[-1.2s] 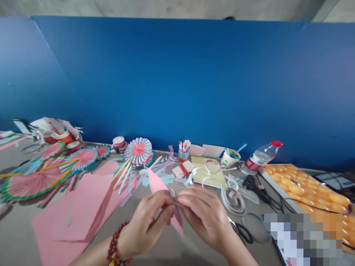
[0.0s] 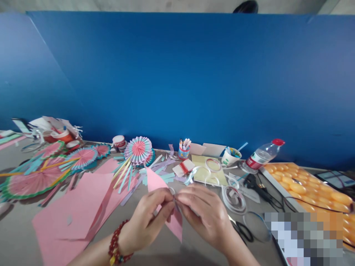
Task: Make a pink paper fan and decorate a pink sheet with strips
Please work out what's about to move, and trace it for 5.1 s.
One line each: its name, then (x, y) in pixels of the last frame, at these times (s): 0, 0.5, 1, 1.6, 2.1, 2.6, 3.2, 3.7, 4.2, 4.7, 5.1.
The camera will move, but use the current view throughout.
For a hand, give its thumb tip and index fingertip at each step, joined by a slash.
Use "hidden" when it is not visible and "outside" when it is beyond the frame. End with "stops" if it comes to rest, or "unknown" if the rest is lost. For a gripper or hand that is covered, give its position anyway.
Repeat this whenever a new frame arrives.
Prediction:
pink sheet with lilac borders: (164, 198) (165, 197) (164, 199) (164, 197) (162, 196) (163, 196) (160, 189) (169, 208) (151, 205) (133, 203) (161, 210)
white tape backing strip: hidden hidden hidden hidden hidden hidden (177, 194) (185, 194) (224, 187) hidden hidden
curled white tape backing: hidden hidden hidden hidden hidden hidden hidden hidden (171, 195) (166, 191) (180, 180)
left hand: (171, 203)/(170, 216) (172, 203)/(169, 216) (172, 202)/(170, 216) (172, 203)/(170, 215) (171, 204)/(171, 213) (172, 204)/(171, 215) (171, 204)/(173, 213) (155, 199)/(159, 210) unknown
right hand: (183, 203)/(177, 205) (184, 203)/(176, 204) (183, 203)/(176, 204) (183, 202)/(176, 204) (182, 202)/(176, 204) (182, 201)/(175, 203) (183, 203)/(176, 204) (195, 187)/(192, 192) (239, 181)/(237, 181) (168, 209)/(162, 196) (205, 199)/(204, 191)

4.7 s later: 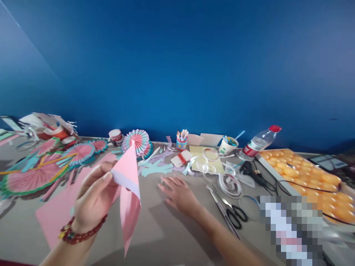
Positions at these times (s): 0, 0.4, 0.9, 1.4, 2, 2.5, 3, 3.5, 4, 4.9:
pink sheet with lilac borders: (129, 192) (158, 197) (161, 200) (168, 212) (166, 211) (166, 215) stops
light blue paper strip: hidden hidden hidden hidden hidden hidden (157, 165) (164, 194) (160, 205) (162, 193)
curled white tape backing: (165, 181) (178, 172) stops
left hand: (110, 175)/(116, 176) (144, 173)/(145, 181) (122, 185)/(123, 193) (132, 225)/(128, 235) (138, 218)/(148, 213) (157, 171)/(158, 168) (156, 166)/(158, 167) (157, 187)/(159, 191) (142, 199)/(141, 200) (145, 185)/(145, 187)
right hand: (168, 198)/(162, 185) (203, 187)/(202, 179) (188, 200)/(176, 192) (195, 205)/(193, 182) (189, 219)/(180, 212) (188, 222)/(179, 215) (190, 213)/(181, 206) (173, 196)/(170, 199) (176, 208)/(173, 207) (181, 195)/(179, 196)

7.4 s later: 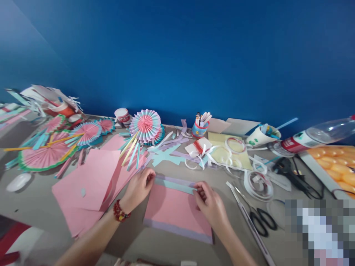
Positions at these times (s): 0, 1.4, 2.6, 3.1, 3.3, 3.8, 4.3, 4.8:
left hand: (151, 178)/(155, 178) (152, 178)/(156, 175) (151, 178)/(156, 175) (149, 177)/(154, 174) (157, 191)/(162, 183) (152, 196)/(159, 183) (165, 219)/(172, 191) (168, 168)/(172, 165)
right hand: (196, 192)/(195, 190) (196, 189)/(195, 188) (197, 190)/(195, 187) (198, 190)/(194, 188) (198, 190)/(192, 189) (204, 204)/(191, 190) (203, 202)/(191, 189) (203, 198)/(193, 190)

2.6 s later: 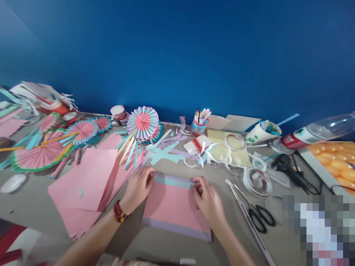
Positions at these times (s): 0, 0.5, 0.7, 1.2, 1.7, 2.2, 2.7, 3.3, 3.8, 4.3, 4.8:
light blue paper strip: (166, 156) (166, 156) (166, 156) (166, 156) (166, 156) (166, 156) (175, 160) (172, 177) (177, 201) (179, 228) (167, 239)
left hand: (150, 177)/(155, 173) (147, 176)/(152, 173) (155, 189)/(161, 182) (150, 195)/(157, 181) (163, 218)/(171, 189) (166, 167)/(171, 163) (173, 161)/(175, 163) (163, 156)/(164, 154) (167, 187)/(175, 182) (162, 204)/(158, 212) (151, 217)/(149, 220)
right hand: (196, 188)/(194, 185) (197, 188)/(193, 186) (196, 188)/(191, 187) (203, 202)/(190, 188) (202, 200)/(190, 187) (202, 196)/(191, 187) (201, 194)/(194, 188) (216, 188)/(210, 179) (184, 193)/(186, 196) (189, 214)/(192, 219) (184, 223)/(183, 226)

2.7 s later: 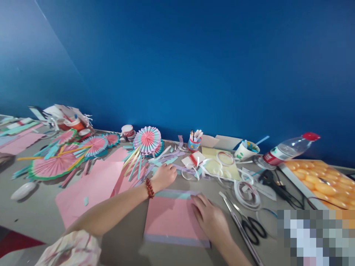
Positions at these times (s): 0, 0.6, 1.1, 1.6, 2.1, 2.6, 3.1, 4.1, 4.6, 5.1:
light blue paper strip: (174, 171) (173, 175) (177, 192) (178, 219) (169, 232) (165, 231) stops
left hand: (173, 173)/(174, 176) (165, 164)/(166, 163) (169, 188)/(174, 187) (163, 208)/(159, 217) (153, 223)/(150, 227) (147, 222)/(144, 227) (146, 225)/(144, 229) stops
right hand: (198, 205)/(191, 199) (208, 192)/(203, 184) (182, 197)/(184, 201) (187, 220)/(189, 225) (183, 229)/(182, 232) stops

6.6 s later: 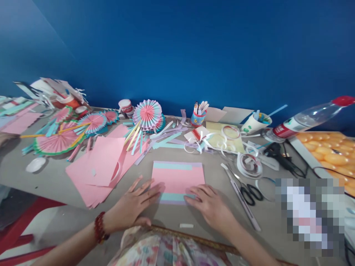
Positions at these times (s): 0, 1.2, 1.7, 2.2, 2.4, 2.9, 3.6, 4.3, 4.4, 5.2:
short light blue paper strip: hidden hidden hidden hidden hidden hidden hidden (200, 133) (198, 126) (198, 173)
left hand: (153, 227)/(164, 196) (145, 201)/(152, 190) (148, 147)/(151, 146) (156, 145)/(158, 146) (155, 143)/(156, 146) (156, 139)/(160, 138) (185, 157)/(191, 155) (196, 136)/(198, 137) (190, 131)/(192, 130) (193, 170)/(199, 176)
right hand: (197, 202)/(185, 200) (201, 197)/(189, 192) (203, 195)/(190, 188) (209, 185)/(201, 178) (211, 182)/(204, 176) (214, 179)/(209, 175) (215, 178)/(210, 175) (215, 178)/(209, 176) (215, 178)/(209, 176) (205, 174)/(203, 172)

